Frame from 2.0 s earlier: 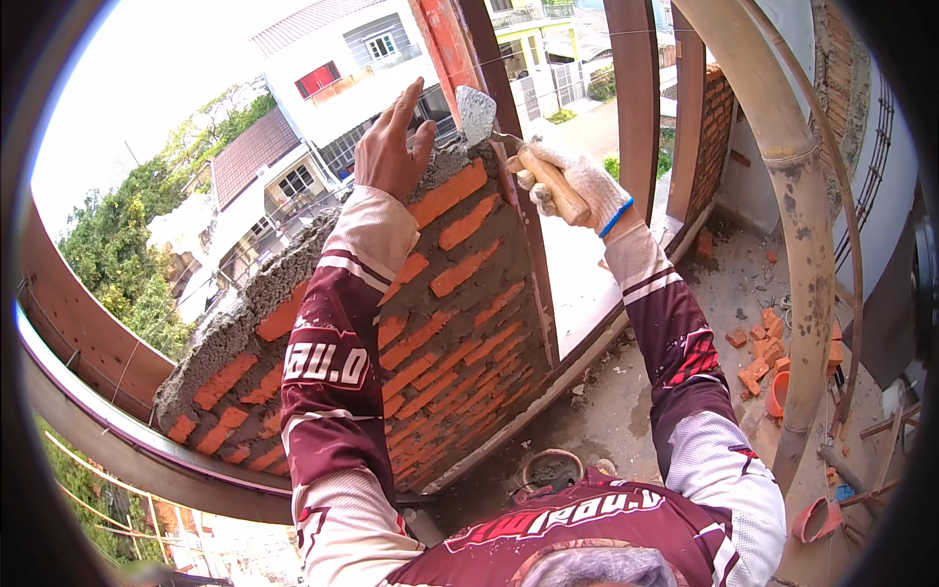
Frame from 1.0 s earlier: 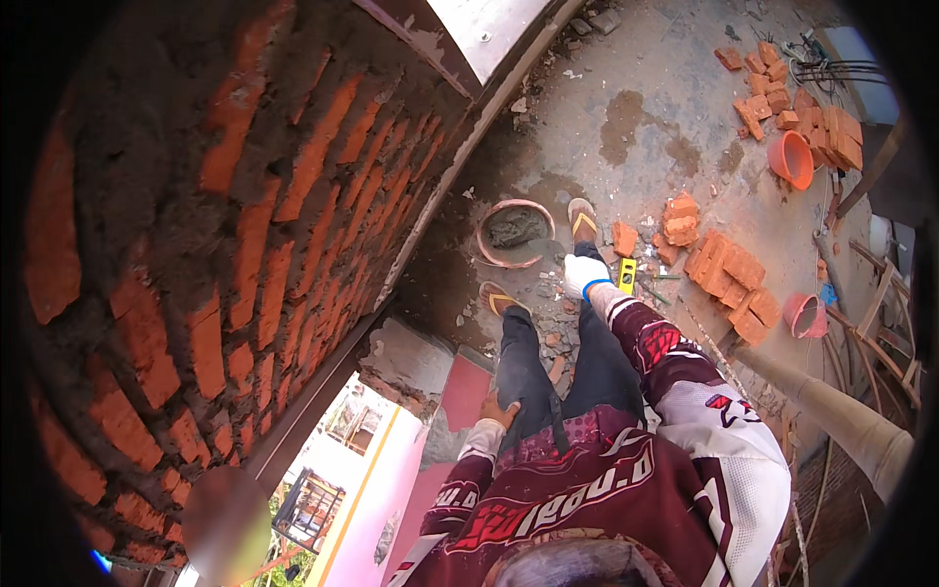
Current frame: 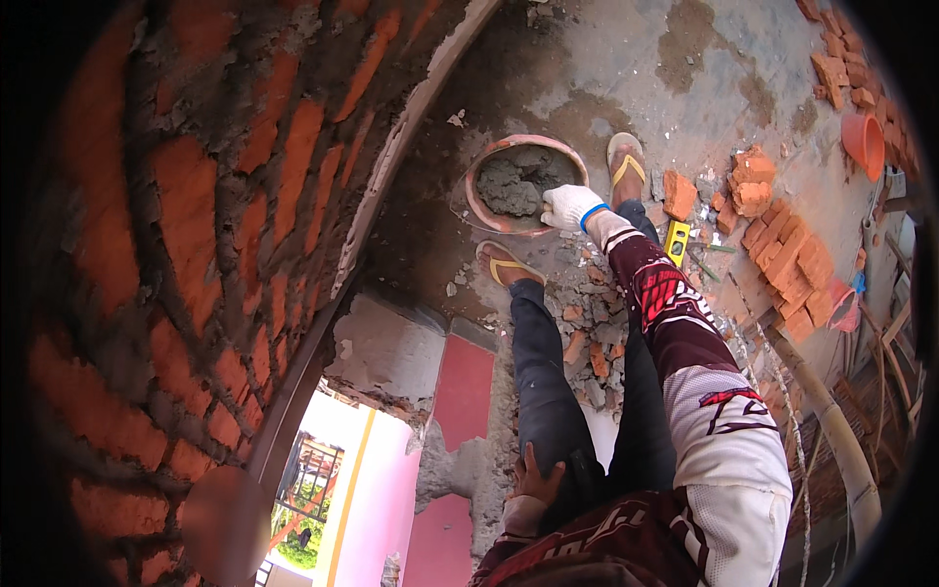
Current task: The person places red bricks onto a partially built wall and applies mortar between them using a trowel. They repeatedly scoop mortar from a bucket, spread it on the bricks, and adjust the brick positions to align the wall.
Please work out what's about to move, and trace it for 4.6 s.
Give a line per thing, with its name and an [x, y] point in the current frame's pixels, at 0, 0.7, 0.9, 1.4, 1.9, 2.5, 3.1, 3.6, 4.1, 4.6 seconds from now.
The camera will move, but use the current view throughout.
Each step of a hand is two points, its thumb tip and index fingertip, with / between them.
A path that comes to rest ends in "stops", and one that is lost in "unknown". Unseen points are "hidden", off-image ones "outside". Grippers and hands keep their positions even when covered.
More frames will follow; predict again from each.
steel trowel with wooden handle: [534, 203] hidden hidden hidden hidden hidden hidden hidden hidden [586, 198]
left hand: [564, 466]/[524, 445] [482, 359]/[461, 348] [475, 356]/[458, 344] [446, 356]/[441, 346] [430, 354]/[435, 349] [448, 354]/[459, 352] [456, 353]/[463, 347] [436, 364]/[452, 363] [438, 363]/[441, 361] [533, 460]/[516, 446]

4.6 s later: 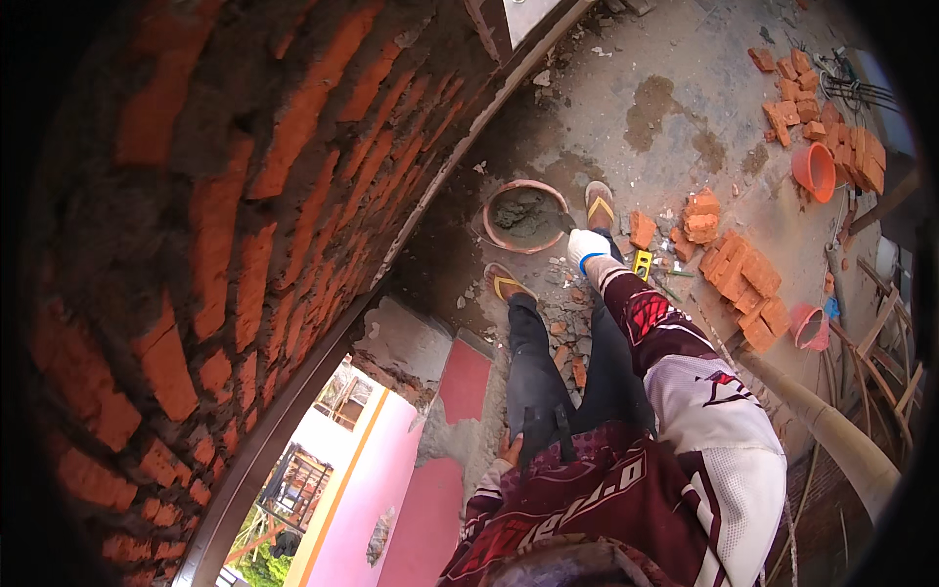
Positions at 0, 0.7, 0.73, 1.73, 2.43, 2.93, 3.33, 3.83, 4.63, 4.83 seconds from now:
steel trowel with wooden handle: [565, 223] [533, 233] [534, 233] hidden hidden hidden hidden hidden hidden hidden
left hand: [520, 434]/[506, 426] [527, 468]/[520, 456] [528, 467]/[520, 454] [469, 329]/[470, 335] [468, 331]/[472, 338] [465, 335]/[468, 340] [460, 336]/[463, 341] [465, 332]/[467, 336] [476, 335]/[470, 337] [478, 337]/[473, 339]
right hand: [571, 249]/[575, 245] [543, 243]/[547, 238] [544, 243]/[548, 238] unknown

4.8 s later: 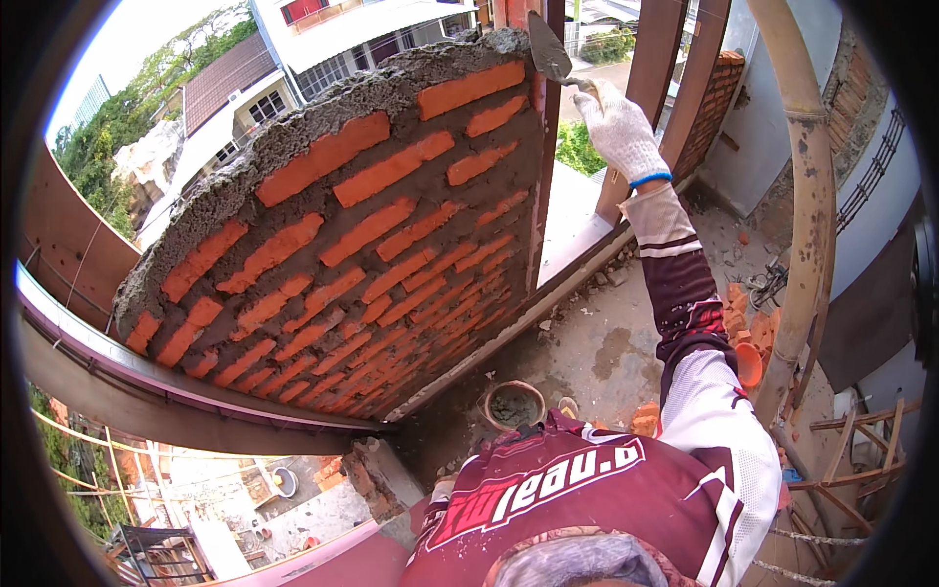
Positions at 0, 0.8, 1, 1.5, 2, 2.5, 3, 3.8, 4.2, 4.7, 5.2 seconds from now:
steel trowel with wooden handle: [558, 68] [524, 152] [521, 190] [488, 265] [540, 419] [517, 413] [525, 416] [610, 227] [520, 136] [541, 157] [541, 133]
left hand: [462, 469]/[455, 473] [448, 463]/[443, 469] [448, 463]/[444, 468] [447, 466]/[445, 469] [462, 550]/[461, 554] outside [457, 584]/[460, 586] [403, 471]/[404, 473] [408, 465]/[408, 468] [419, 471]/[419, 474] [420, 475]/[420, 478]
right hand: [578, 95]/[589, 87] [526, 180]/[528, 175] [526, 213]/[528, 205] [495, 301]/[504, 289] [546, 430]/[548, 433] [519, 422]/[520, 425] [529, 425]/[536, 426] [542, 232]/[577, 224] [466, 169]/[515, 153] [504, 184]/[511, 177] [505, 155]/[526, 156]

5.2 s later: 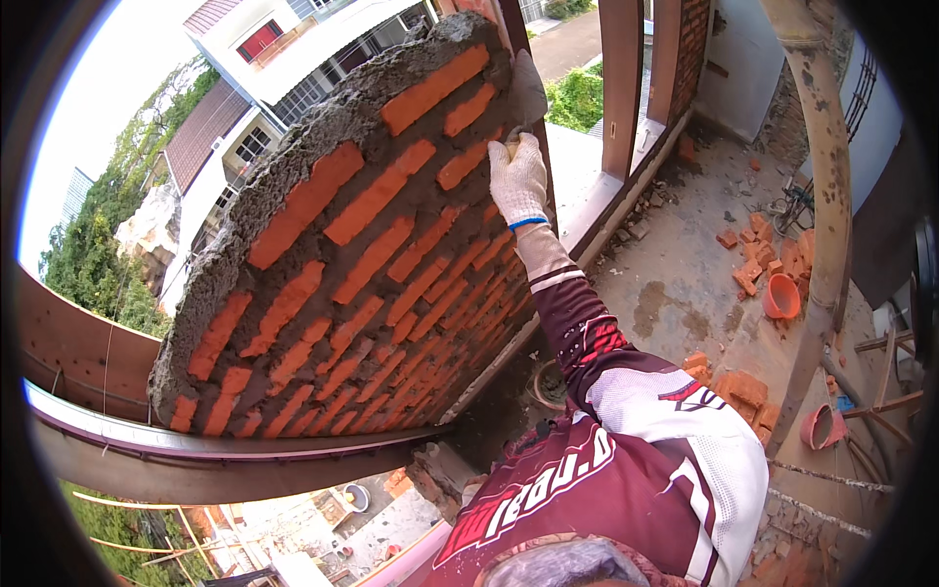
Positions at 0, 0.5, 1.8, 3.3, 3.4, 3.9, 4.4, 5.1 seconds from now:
steel trowel with wooden handle: [524, 112] [492, 181] [537, 129] [607, 376] [598, 379] [568, 392] [572, 383] [565, 398]
left hand: [483, 472]/[483, 474] [479, 475]/[479, 477] [493, 478]/[491, 480] [574, 525]/[558, 532] [583, 534]/[567, 543] [588, 559]/[573, 556] [584, 552]/[569, 544] [584, 545]/[570, 546]
right hand: [492, 144]/[515, 138] [480, 196]/[482, 187] [534, 160]/[539, 148] [614, 386]/[619, 386] [605, 389]/[607, 389] [567, 406]/[571, 407] [582, 394]/[583, 387] [571, 401]/[578, 401]

